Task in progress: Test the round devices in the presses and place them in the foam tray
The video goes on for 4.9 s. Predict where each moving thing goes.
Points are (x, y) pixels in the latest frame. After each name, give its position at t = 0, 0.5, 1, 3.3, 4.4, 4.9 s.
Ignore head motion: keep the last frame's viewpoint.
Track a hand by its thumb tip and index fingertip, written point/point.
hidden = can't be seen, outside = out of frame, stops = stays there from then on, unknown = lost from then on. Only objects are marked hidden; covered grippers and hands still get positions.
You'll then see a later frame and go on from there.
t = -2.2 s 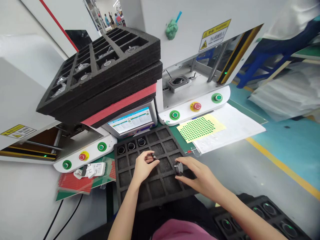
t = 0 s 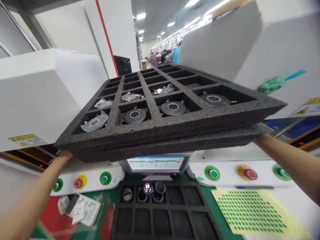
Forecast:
round black device: hidden (138, 228) (138, 220) stops
round black device: hidden (170, 231) (160, 212) stops

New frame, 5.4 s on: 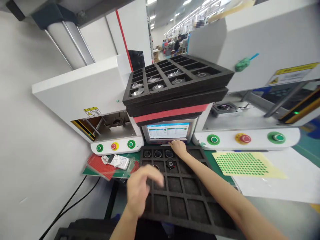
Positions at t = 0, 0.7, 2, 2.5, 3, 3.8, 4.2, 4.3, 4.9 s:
round black device: (155, 168) (157, 174) (173, 210) (174, 207) (159, 180) (176, 183) (184, 186) (183, 185) (187, 188)
clear protective film: hidden hidden hidden hidden hidden (252, 186) (207, 191) (202, 190) (195, 194)
right hand: (170, 146)/(173, 144) (173, 174)/(170, 172) (185, 202)/(186, 206) (187, 200)/(188, 196) (210, 196)/(205, 199) (252, 181)/(269, 188) (213, 189)/(221, 184) (208, 190)/(215, 184) (196, 192)/(202, 182)

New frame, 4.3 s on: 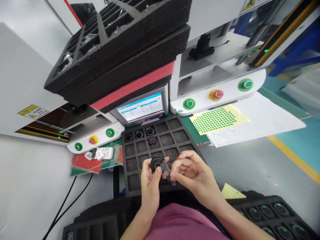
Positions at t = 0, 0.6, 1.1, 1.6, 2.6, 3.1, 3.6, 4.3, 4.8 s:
round black device: (158, 165) (158, 169) (156, 170) (156, 168) (163, 127) stops
round black device: (152, 141) (152, 141) (152, 141) (152, 141) hidden hidden (150, 141) (166, 172) (167, 176)
clear protective film: (168, 172) (162, 178) (160, 177) (159, 178) hidden hidden hidden hidden hidden
left hand: (161, 164)/(160, 164) (151, 171)/(161, 162) (154, 170)/(160, 163) (145, 168)/(157, 161) (163, 128)/(163, 127) (161, 130)/(159, 128) (154, 140)/(152, 139) (168, 174)/(172, 169) (166, 179)/(171, 173)
right hand: (172, 171)/(181, 160) (163, 176)/(169, 161) (159, 174)/(166, 160) (162, 172)/(168, 163) (199, 155)/(203, 150) (201, 158)/(203, 152) (192, 158)/(195, 153) (180, 174)/(185, 170) (180, 174)/(183, 172)

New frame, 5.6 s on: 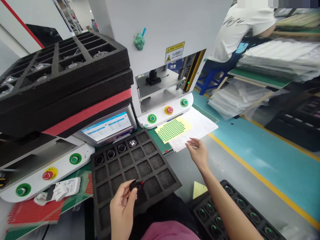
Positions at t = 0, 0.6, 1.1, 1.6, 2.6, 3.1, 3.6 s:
round black device: (135, 185) (130, 187) (131, 186) (131, 187) (128, 189) (123, 202) (123, 208)
clear protective film: hidden (179, 145) (147, 191) (136, 194) (133, 187) hidden hidden
left hand: (134, 187)/(133, 183) (131, 184)/(132, 183) (132, 184)/(137, 180) (128, 188)/(136, 177) (130, 187)/(133, 177) (133, 197)/(137, 190) (137, 201)/(141, 194)
right hand: (187, 139)/(188, 139) (185, 139)/(186, 139) (150, 183)/(156, 169) (139, 188)/(149, 175) (143, 184)/(151, 169) (143, 202)/(132, 200) (137, 196)/(130, 200)

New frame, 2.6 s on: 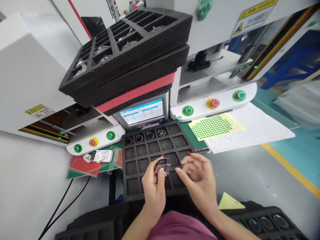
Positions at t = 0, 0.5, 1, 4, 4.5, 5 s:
round black device: (162, 167) (164, 175) (164, 180) hidden hidden hidden
left hand: (161, 166)/(163, 160) (165, 175)/(170, 171) (169, 180)/(174, 176) outside outside outside
right hand: (177, 167)/(188, 156) (178, 182)/(174, 176) (174, 175)/(168, 176) unknown

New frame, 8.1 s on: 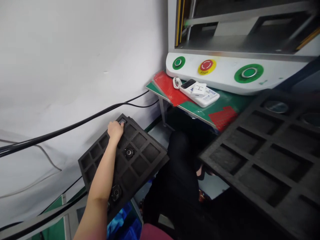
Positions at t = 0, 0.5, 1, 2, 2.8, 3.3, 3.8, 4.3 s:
round black device: (122, 123) (122, 120) (193, 172) (301, 222) outside outside outside outside
left hand: (124, 123)/(120, 123) (124, 119)/(120, 119) (198, 168)/(194, 165) outside/(299, 218) outside outside outside outside/(312, 216)

